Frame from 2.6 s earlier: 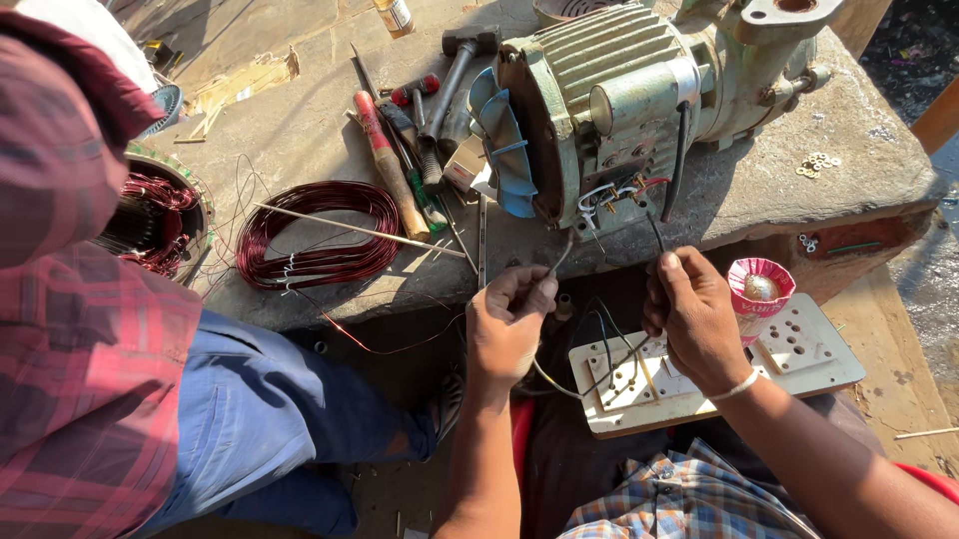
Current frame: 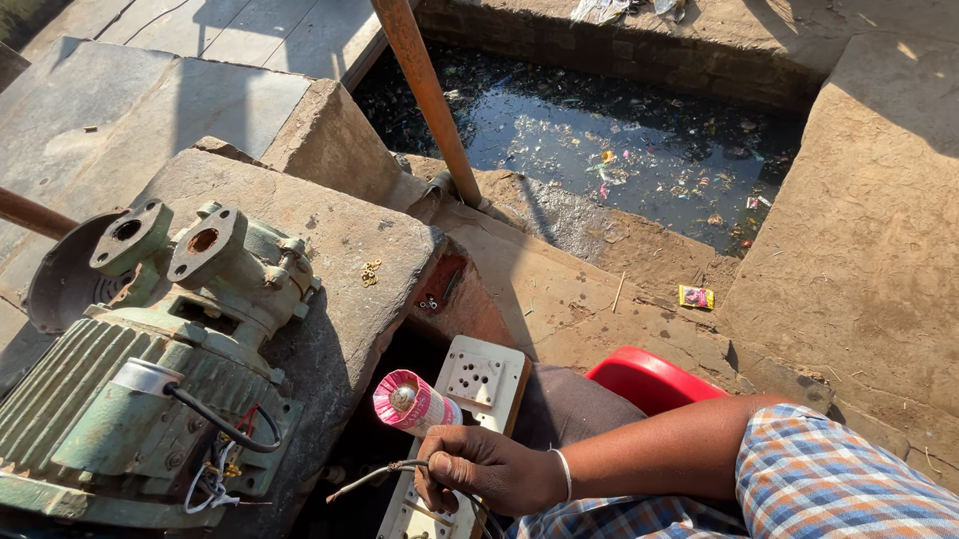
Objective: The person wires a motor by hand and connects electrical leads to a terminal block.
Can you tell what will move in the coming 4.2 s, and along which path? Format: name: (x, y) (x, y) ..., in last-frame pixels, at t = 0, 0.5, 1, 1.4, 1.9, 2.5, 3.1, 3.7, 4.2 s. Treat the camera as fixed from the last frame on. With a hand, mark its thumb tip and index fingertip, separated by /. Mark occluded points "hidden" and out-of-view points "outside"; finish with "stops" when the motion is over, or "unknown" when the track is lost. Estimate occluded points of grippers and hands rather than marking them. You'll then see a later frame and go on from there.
grey test lead wire: (364, 479) (352, 498) (338, 502) outside outside outside (248, 537) (252, 535) (271, 533)
black test lead wire: (408, 466) (400, 478) (414, 469) (347, 465) (298, 427) (293, 428) (292, 432) (296, 427) (342, 445)
right hand: (442, 459)/(438, 483) (439, 476)/(429, 497) (425, 481)/(417, 499) (369, 475)/(375, 493) (317, 435)/(331, 451) (314, 437)/(326, 449) (311, 441)/(322, 456) (316, 435)/(331, 448) (364, 458)/(357, 474)

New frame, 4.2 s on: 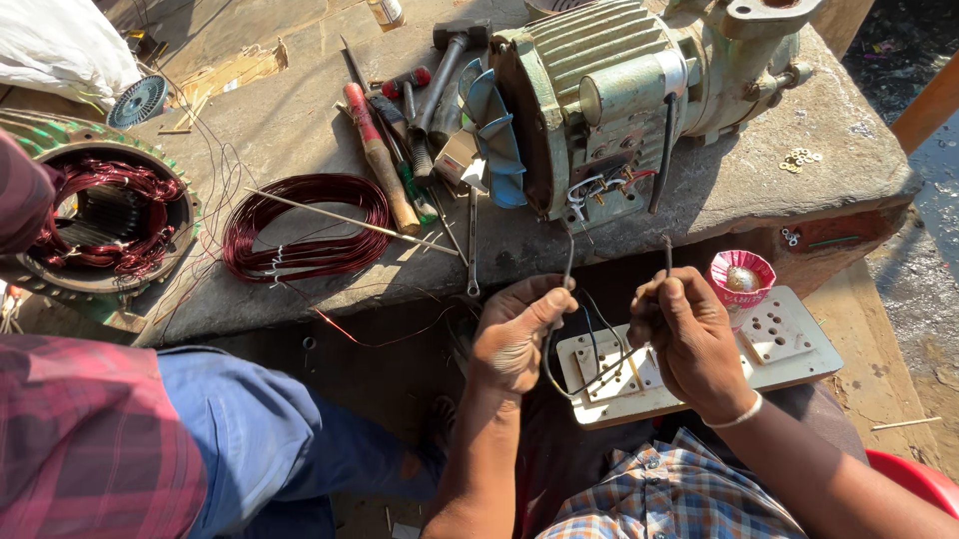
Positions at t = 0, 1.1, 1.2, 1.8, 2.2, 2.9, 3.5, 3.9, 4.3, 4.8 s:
grey test lead wire: (569, 262) (672, 308) (671, 308) (674, 304) (673, 303) (529, 275) (527, 241) (564, 249) stops
black test lead wire: (668, 259) (760, 325) (758, 327) (752, 318) (752, 321) (657, 258) (630, 214) stops
left hand: (562, 292)/(568, 281) (495, 206)/(454, 110) (510, 190)/(487, 92) (463, 64)/(473, 88) (452, 169)/(459, 168) (545, 296)/(564, 296) (520, 261)/(514, 247) (548, 260)/(549, 249) stops
right hand: (674, 284)/(654, 289) (759, 346)/(735, 352) (758, 347)/(734, 353) (757, 339)/(732, 343) (755, 342)/(732, 347) (665, 280)/(652, 292) (637, 234)/(625, 248) stops

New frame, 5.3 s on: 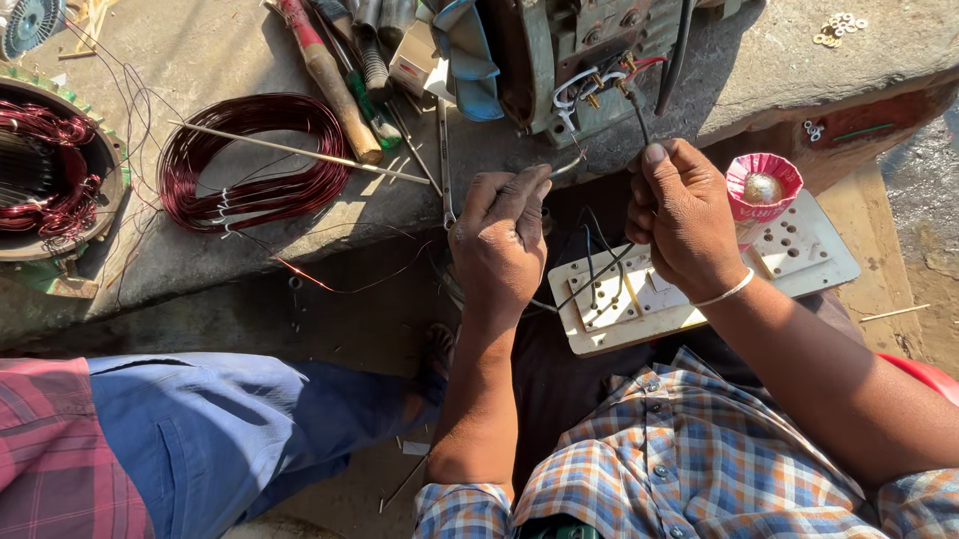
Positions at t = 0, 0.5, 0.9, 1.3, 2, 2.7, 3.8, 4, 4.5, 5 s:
grey test lead wire: (563, 169) (599, 182) (602, 205) (597, 201) (593, 198) (593, 194) (569, 180) stops
black test lead wire: (641, 123) (614, 193) (542, 220) (537, 214) (538, 215) (541, 208) (646, 137) stops
left hand: (546, 185)/(546, 171) (578, 222)/(584, 197) (578, 237)/(576, 217) (572, 237)/(570, 219) (570, 234)/(568, 215) (572, 229)/(570, 212) (554, 206)/(547, 191) (548, 204)/(544, 189) (555, 202)/(551, 187) (545, 197)/(545, 184)
right hand: (651, 150)/(644, 173) (640, 233)/(623, 222) (632, 244)/(625, 234) (604, 297)/(608, 286) (621, 307)/(623, 297) (624, 299)/(627, 290) (654, 172)/(647, 177) (648, 169)/(644, 178) stops

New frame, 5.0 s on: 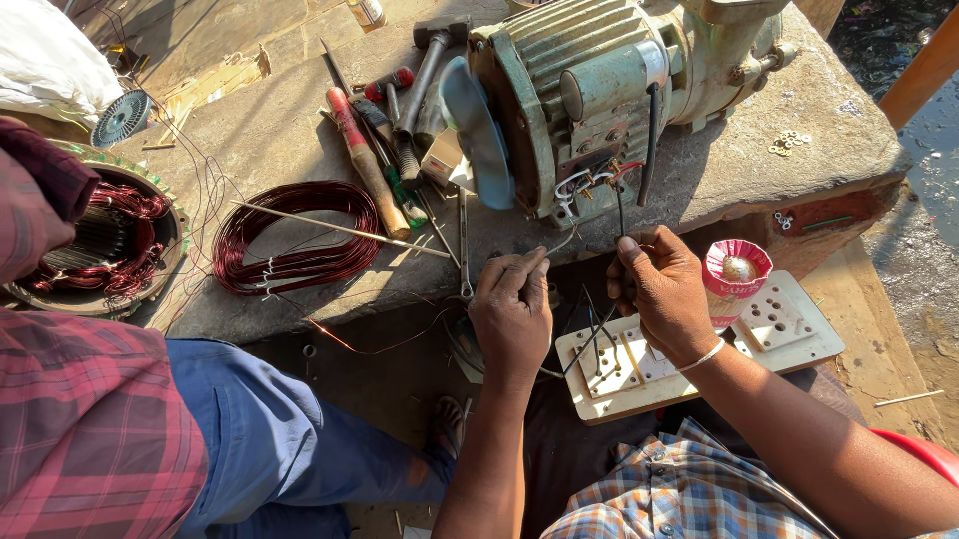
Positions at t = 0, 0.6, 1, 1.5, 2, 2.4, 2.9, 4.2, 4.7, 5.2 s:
grey test lead wire: (560, 246) (560, 245) (562, 244) (563, 245) (562, 245) (562, 245) (517, 269) (655, 301) stops
black test lead wire: (620, 216) (622, 215) (624, 214) (624, 214) (623, 214) (625, 213) (626, 246) (648, 307) (660, 303) (653, 305)
blue motor cooling fan: (478, 132) (478, 132) (478, 132) (478, 132) (478, 132) (478, 132) (478, 132) (504, 149) (489, 120) (498, 134)
left hand: (544, 263)/(544, 252) (545, 263)/(545, 252) (545, 263)/(545, 251) (543, 262)/(544, 251) (544, 261)/(543, 248) (543, 260)/(544, 251) (505, 305)/(512, 286) (455, 35)/(460, 75) (500, 141)/(466, 96) (470, 107)/(457, 55)
right hand: (624, 243)/(622, 248) (626, 243)/(624, 248) (626, 243)/(624, 248) (628, 241)/(624, 246) (628, 241)/(623, 247) (631, 243)/(626, 247) (634, 277)/(627, 275) (668, 349)/(649, 344) (682, 344)/(659, 338) (678, 349)/(655, 344)

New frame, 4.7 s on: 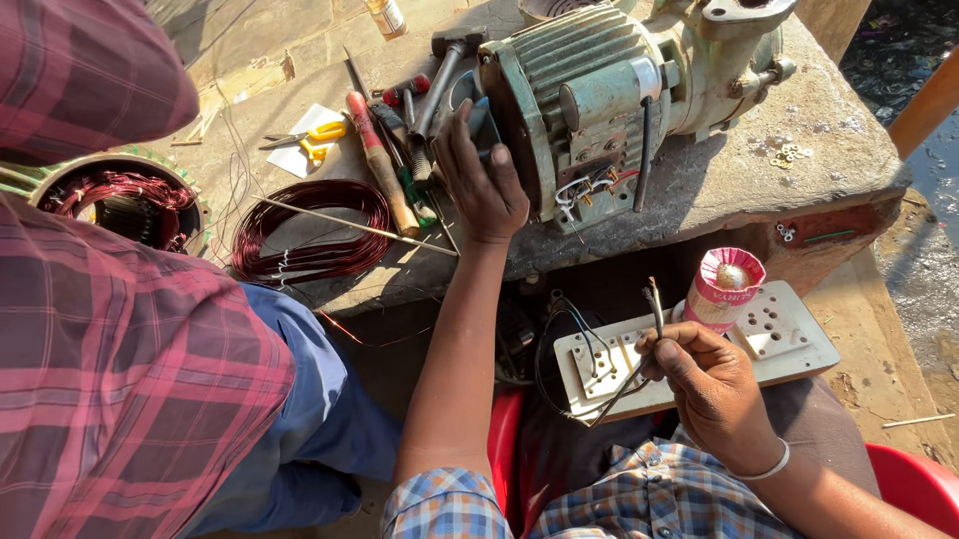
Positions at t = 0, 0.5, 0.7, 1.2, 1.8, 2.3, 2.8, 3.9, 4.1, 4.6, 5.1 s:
grey test lead wire: (656, 302) (650, 303) (651, 300) (662, 300) (651, 302) (638, 299) (615, 306) (529, 241) (546, 245) (556, 245) (555, 245)
black test lead wire: (652, 307) (644, 309) (645, 306) (656, 304) (658, 313) (646, 305) (619, 323) (619, 215) stops
blue motor cooling fan: (482, 127) (493, 140) (490, 135) (484, 136) (489, 145) (509, 140) (477, 140) stops
left hand: (498, 147)/(466, 104) (470, 114)/(462, 64) (461, 86)/(456, 68) (456, 113)/(472, 123) (509, 185)/(482, 109) (466, 85)/(467, 87) (599, 334)/(624, 330) (519, 260)/(514, 245) (534, 264)/(530, 248) stops
right hand: (672, 347)/(651, 341) (667, 352)/(646, 347) (669, 351)/(650, 344) (679, 347)/(660, 342) (675, 349)/(656, 343) (663, 342)/(649, 339) (639, 353)/(626, 343) (621, 240)/(615, 241) stops

